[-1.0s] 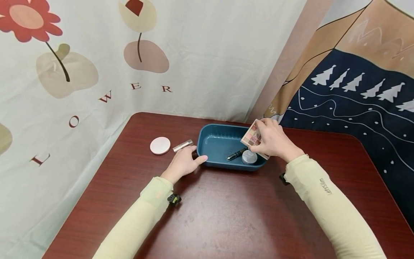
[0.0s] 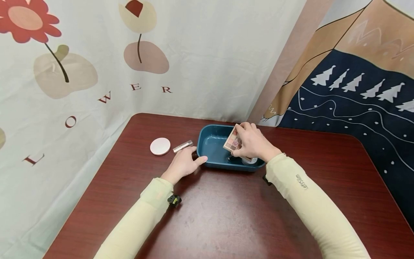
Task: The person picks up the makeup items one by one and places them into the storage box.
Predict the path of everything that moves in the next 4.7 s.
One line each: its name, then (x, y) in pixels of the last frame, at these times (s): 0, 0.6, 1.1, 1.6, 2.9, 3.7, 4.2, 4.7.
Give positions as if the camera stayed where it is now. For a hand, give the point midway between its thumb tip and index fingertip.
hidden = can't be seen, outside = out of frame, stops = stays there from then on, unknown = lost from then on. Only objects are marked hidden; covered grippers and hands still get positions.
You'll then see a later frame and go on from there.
square eyeshadow palette: (239, 143) (231, 145) (224, 146) (221, 145) (214, 151) (217, 150) stops
right hand: (228, 141) (219, 145) (213, 145) (210, 146) (203, 153) (203, 151) (208, 147) (214, 142)

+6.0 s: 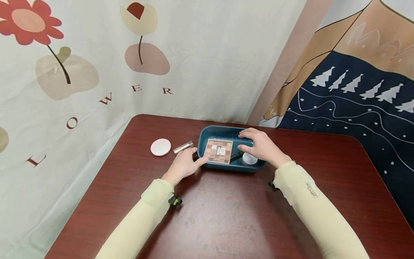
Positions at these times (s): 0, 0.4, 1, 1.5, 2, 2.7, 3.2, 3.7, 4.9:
right hand: (233, 142) (245, 143) (259, 146) (260, 150) (259, 154) stops

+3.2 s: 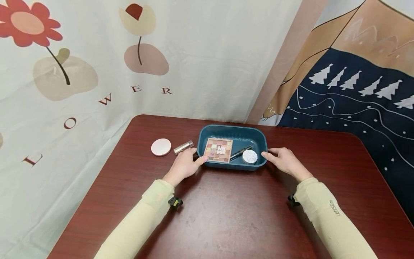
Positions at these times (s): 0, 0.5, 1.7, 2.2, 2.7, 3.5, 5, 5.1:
silver lipstick tube: (184, 147) (184, 147) (184, 147) (184, 147) (184, 147) (184, 146) (204, 134) (206, 134)
left hand: (196, 153) (196, 152) (176, 148) (176, 149) (176, 149) (177, 148) (196, 136) (198, 136)

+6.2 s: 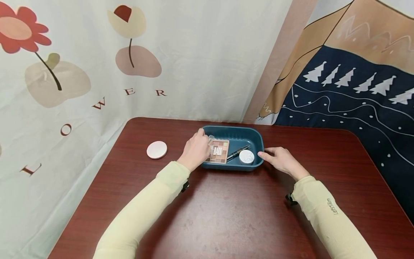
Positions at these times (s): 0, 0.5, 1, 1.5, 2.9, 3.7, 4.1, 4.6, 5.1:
left hand: (201, 145) (203, 149) (204, 146) (200, 144) (179, 140) (167, 143) (162, 144) (158, 147) (156, 148)

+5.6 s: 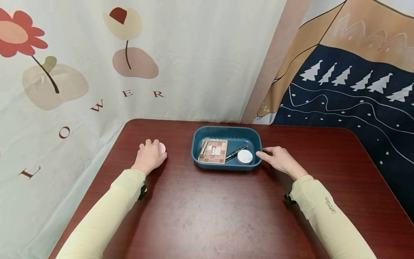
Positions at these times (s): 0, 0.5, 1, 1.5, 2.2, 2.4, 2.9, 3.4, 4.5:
round pale pink compact: (157, 150) (157, 149) (162, 147) (167, 144) (177, 140) (180, 139) (189, 136) (201, 135) (215, 144)
left hand: (154, 149) (155, 148) (160, 144) (165, 142) (175, 139) (179, 137) (189, 135) (199, 134) (214, 144)

